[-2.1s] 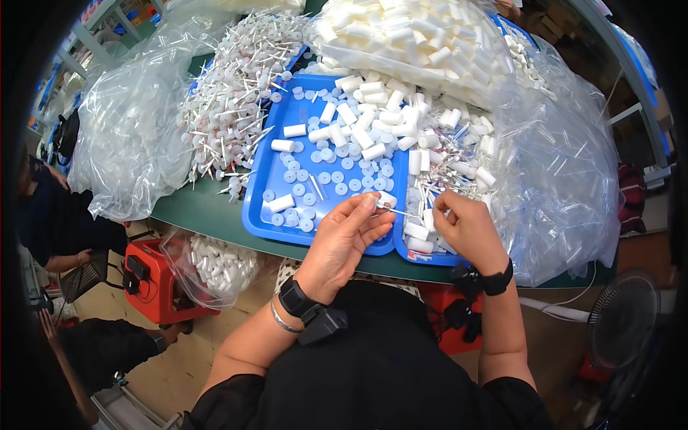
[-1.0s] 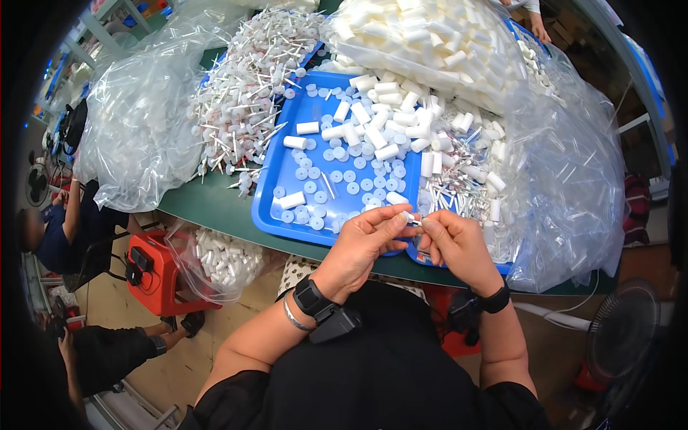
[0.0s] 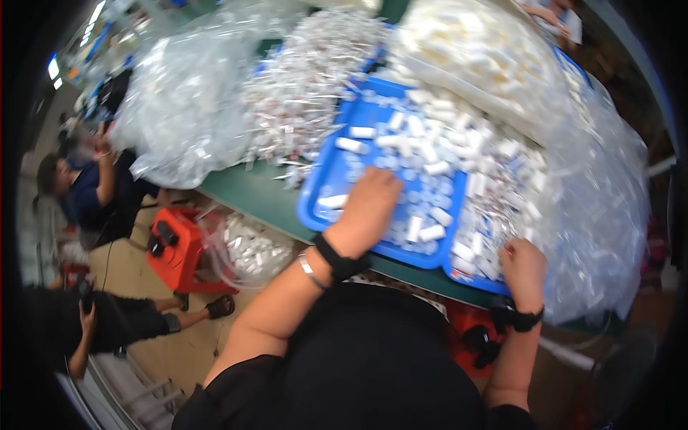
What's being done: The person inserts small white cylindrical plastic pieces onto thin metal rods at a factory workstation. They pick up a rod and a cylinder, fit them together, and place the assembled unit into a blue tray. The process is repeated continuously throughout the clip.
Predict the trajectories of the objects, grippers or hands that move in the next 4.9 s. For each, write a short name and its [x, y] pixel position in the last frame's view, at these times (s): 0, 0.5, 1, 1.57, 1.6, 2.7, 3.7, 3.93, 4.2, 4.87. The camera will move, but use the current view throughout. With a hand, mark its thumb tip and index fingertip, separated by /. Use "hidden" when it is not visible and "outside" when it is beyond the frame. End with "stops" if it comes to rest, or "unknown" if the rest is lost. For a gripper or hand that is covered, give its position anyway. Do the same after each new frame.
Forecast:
round translucent plastic cap: hidden hidden hidden [399, 191] [398, 191] [395, 213] [375, 275] [398, 294] [384, 283] [390, 267]
thin white rod with wire tip: hidden [529, 237] [505, 242] [472, 241] [472, 241] [528, 272] [507, 316] [418, 319] [408, 306] [414, 291]
left hand: [390, 200]/[398, 189] [395, 204]/[401, 199] [402, 208]/[407, 195] [403, 198]/[402, 189] [403, 197]/[402, 188] [386, 202]/[408, 207] [363, 276]/[382, 280] [380, 285]/[398, 290] [369, 276]/[392, 282] [376, 258]/[394, 265]
right hand: [507, 251]/[510, 253] [526, 238]/[526, 236] [503, 246]/[509, 243] [475, 251]/[480, 245] [474, 251]/[480, 244] [530, 279]/[533, 277] [505, 324]/[505, 317] [418, 328]/[418, 325] [411, 318]/[415, 316] [413, 294]/[418, 296]

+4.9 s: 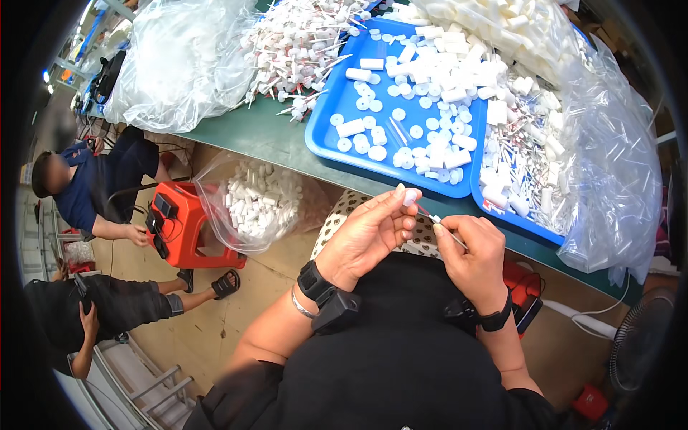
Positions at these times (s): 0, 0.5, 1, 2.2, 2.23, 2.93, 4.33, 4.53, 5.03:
round translucent plastic cap: [412, 197] [424, 201] [439, 201] [442, 153] [443, 152] [459, 171] hidden hidden hidden
thin white rod with wire tip: [442, 225] [442, 217] [448, 205] [467, 172] [467, 172] [471, 179] hidden hidden hidden
left hand: [396, 186]/[417, 195] [415, 193]/[428, 198] [431, 198]/[446, 203] [433, 146]/[446, 147] [434, 145]/[447, 147] [453, 169]/[464, 162] [421, 132]/[431, 122] [423, 132]/[424, 119] [437, 144]/[446, 145]
right hand: [441, 229]/[447, 231] [445, 221]/[450, 225] [452, 210]/[449, 213] [498, 189]/[504, 187] [495, 190]/[501, 187] [483, 184]/[480, 192] [529, 157]/[537, 154] [539, 155]/[540, 155] [540, 179]/[543, 171]

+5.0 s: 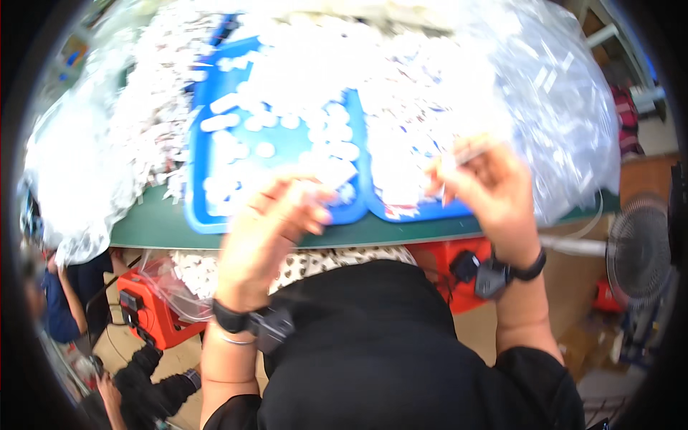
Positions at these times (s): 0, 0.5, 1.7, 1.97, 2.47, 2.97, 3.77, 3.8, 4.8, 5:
round translucent plastic cap: [308, 191] [337, 215] [344, 216] [340, 211] [339, 208] [317, 194] [321, 189] [320, 190] hidden hidden
thin white rod with wire tip: [456, 160] [387, 188] [373, 222] [363, 216] [348, 213] [347, 206] [355, 195] [354, 195] hidden hidden
left hand: [296, 189]/[314, 177] [310, 201]/[348, 201] [330, 211]/[354, 203] [321, 208]/[343, 197] [325, 209]/[350, 203] [295, 190]/[320, 185] [302, 188]/[324, 177] [302, 189]/[323, 177] [155, 110]/[183, 96] [280, 163]/[277, 143]
right hand: [444, 169]/[447, 155] [369, 203]/[368, 189] [359, 227]/[353, 210] [367, 222]/[363, 207] [355, 222]/[355, 219] [428, 160]/[428, 155] [395, 207]/[398, 201] [393, 207]/[397, 201] [454, 157]/[446, 136] [450, 148]/[448, 133]

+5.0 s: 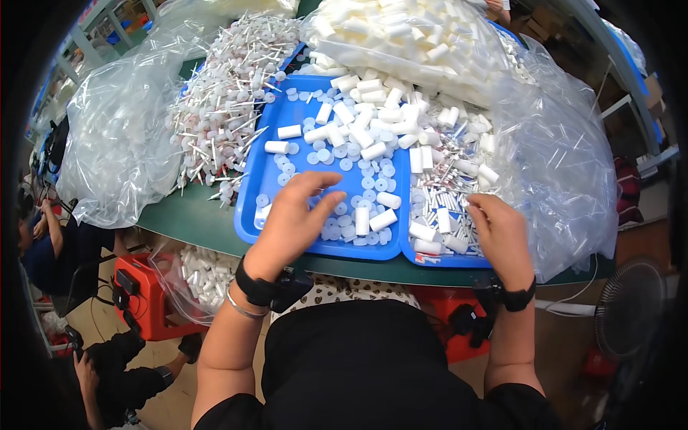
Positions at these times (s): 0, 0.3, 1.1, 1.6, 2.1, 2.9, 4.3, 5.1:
round translucent plastic cap: hidden hidden [382, 235] [383, 237] [397, 244] [384, 235] [389, 233] hidden
left hand: [337, 197]/[337, 179] [350, 212]/[359, 198] [369, 228]/[387, 223] [374, 233]/[386, 225] [387, 245]/[406, 241] [370, 230]/[387, 229] [376, 232]/[383, 219] [345, 201]/[347, 177]
right hand: [473, 211]/[473, 199] [456, 197]/[456, 195] [420, 255]/[424, 251] [423, 253]/[428, 253] [408, 253]/[411, 252] [450, 207]/[450, 203] [406, 247]/[400, 236] [467, 166]/[460, 148]

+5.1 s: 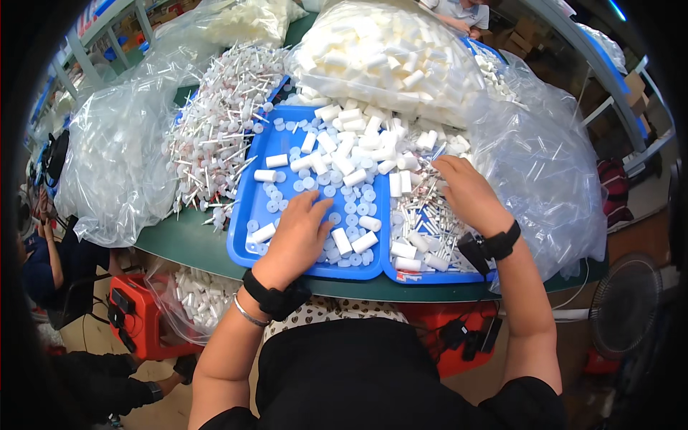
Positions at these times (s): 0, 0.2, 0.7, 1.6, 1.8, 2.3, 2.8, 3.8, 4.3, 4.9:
round translucent plastic cap: hidden hidden hidden [365, 258] [377, 264] [368, 261] [371, 262] [356, 255] [371, 263] [401, 223]
thin white rod with wire tip: hidden hidden hidden [435, 219] [394, 259] [396, 261] [396, 266] [377, 272] [386, 282] [414, 249]
left hand: [329, 225]/[331, 202] [331, 223]/[333, 202] [331, 231]/[333, 221] [354, 256]/[370, 253] [364, 259]/[382, 254] [354, 257]/[373, 253] [357, 258]/[375, 254] [344, 251]/[360, 251] [360, 254]/[379, 259] [391, 220]/[407, 218]
right hand: [445, 186]/[438, 169] [423, 171]/[423, 160] [432, 216]/[433, 208] [434, 219]/[438, 220] [400, 264]/[393, 261] [402, 272]/[409, 263] [406, 273]/[409, 267] [469, 260]/[471, 254] [418, 255]/[421, 240] [415, 239]/[417, 211]

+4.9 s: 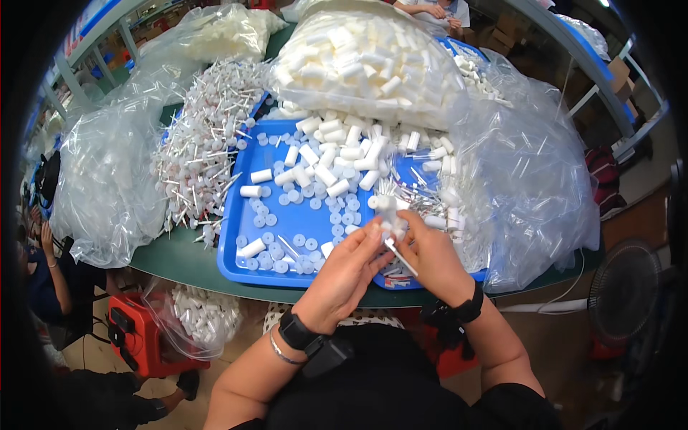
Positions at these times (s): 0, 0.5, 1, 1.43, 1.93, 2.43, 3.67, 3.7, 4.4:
round translucent plastic cap: [385, 231] [381, 217] [393, 227] [388, 178] [370, 166] [329, 233] [318, 252] [319, 251] [344, 258]
thin white rod with wire tip: [400, 256] [390, 236] [406, 246] [405, 196] [391, 182] [348, 251] [341, 264] [343, 264] [370, 270]
left hand: [374, 229]/[391, 225] [372, 214]/[387, 214] [386, 219]/[397, 223] [386, 174]/[401, 180] [356, 156]/[374, 158] [315, 223]/[342, 228] [300, 247]/[321, 242] [302, 248]/[322, 242] [336, 256]/[352, 248]
right hand: [401, 245]/[402, 217] [432, 159]/[428, 155] [409, 171]/[400, 158] [435, 206]/[426, 198] [417, 223]/[404, 188] [426, 156]/[424, 149] [435, 223]/[436, 218] [432, 229]/[434, 224] [435, 226]/[440, 225]

